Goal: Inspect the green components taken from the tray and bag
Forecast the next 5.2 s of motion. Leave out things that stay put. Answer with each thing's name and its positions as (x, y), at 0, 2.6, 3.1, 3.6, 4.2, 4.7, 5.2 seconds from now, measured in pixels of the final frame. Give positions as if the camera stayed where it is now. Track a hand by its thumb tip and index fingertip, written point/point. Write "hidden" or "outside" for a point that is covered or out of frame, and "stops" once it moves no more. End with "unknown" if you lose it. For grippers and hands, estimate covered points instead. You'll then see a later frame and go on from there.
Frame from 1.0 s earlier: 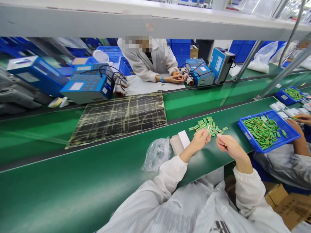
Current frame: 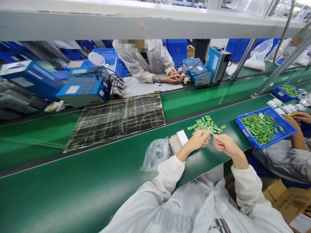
small hand blade tool: (213, 134) hidden (237, 132) (223, 126) (223, 128) (223, 132) (211, 134)
left hand: (212, 131)/(206, 139) (264, 135)/(265, 141) (238, 134)/(234, 142) (216, 141)/(218, 139) (213, 134)/(210, 142) (208, 129)/(207, 138) (206, 127)/(204, 137)

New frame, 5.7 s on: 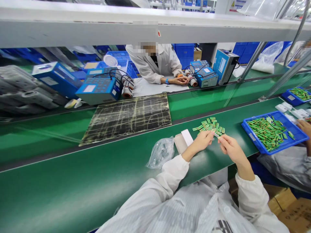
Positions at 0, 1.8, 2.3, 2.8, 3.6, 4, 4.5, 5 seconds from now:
small hand blade tool: (217, 136) (239, 141) hidden hidden (225, 138) (211, 137) (185, 135) (188, 137)
green battery pack: (213, 131) (233, 148) (268, 134) hidden hidden hidden hidden hidden
green battery pack: hidden hidden hidden hidden hidden (205, 143) (177, 134) (182, 134)
left hand: (215, 132)/(211, 140) (232, 146)/(233, 155) (266, 136)/(268, 141) (264, 133)/(262, 142) (214, 142)/(214, 146) (206, 144)/(204, 149) (174, 135)/(179, 142) (181, 135)/(182, 145)
right hand: (220, 138)/(220, 143) (231, 141)/(236, 146) unknown

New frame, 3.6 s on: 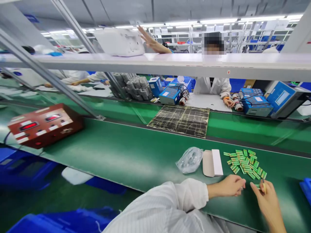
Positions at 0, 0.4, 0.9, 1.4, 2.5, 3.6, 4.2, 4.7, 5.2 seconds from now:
small hand blade tool: (264, 186) (245, 174) (219, 156) (221, 160) (247, 155) hidden hidden (252, 191) (240, 178)
green battery pack: hidden (236, 176) (211, 150) (216, 154) (224, 165) hidden hidden hidden hidden
green battery pack: hidden hidden hidden hidden hidden hidden hidden (240, 189) (220, 157)
left hand: (246, 183)/(244, 187) (238, 179)/(232, 183) (209, 151)/(210, 160) (215, 154)/(212, 164) (224, 167)/(217, 175) outside (243, 186)/(237, 195) (238, 183)/(230, 192) (218, 154)/(217, 165)
right hand: (250, 182)/(259, 190) (238, 172)/(239, 178) (218, 158)/(221, 168) (221, 161)/(225, 173) (268, 158)/(268, 170) outside (248, 176)/(250, 179) (241, 190)/(243, 192) unknown

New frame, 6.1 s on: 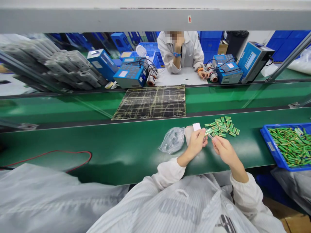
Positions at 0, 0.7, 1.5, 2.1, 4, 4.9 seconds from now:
small hand blade tool: (211, 137) hidden hidden (263, 153) (262, 151) hidden
clear plastic bag: (172, 140) (172, 140) (172, 140) (172, 140) (179, 136) (180, 136)
left hand: (204, 128)/(204, 138) (213, 135)/(207, 144) (275, 142)/(271, 151) (243, 150)/(235, 155) (181, 139)/(182, 136) (183, 140)/(182, 132)
right hand: (213, 138)/(216, 147) (218, 134)/(220, 143) (279, 146)/(280, 155) (257, 152)/(255, 158) (262, 155)/(263, 156) (289, 162)/(288, 165)

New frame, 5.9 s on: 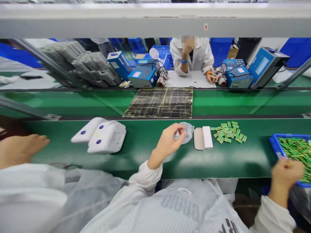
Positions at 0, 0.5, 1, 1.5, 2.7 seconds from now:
small hand blade tool: (280, 157) (232, 141) (231, 150) (220, 149) hidden
left hand: (185, 133)/(186, 132) (224, 162)/(220, 165) (219, 145)/(214, 151) (218, 142)/(215, 150) (218, 148)/(210, 155)
right hand: (270, 154)/(272, 160) (229, 143)/(233, 146) (226, 151)/(228, 155) (222, 149)/(223, 158) (233, 146)/(234, 155)

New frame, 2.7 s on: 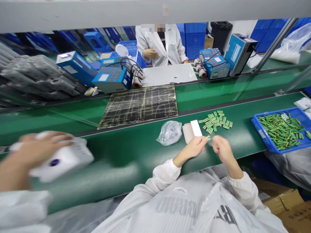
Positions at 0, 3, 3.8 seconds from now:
left hand: (207, 139)/(201, 148) (221, 140)/(219, 146) (217, 135)/(215, 142)

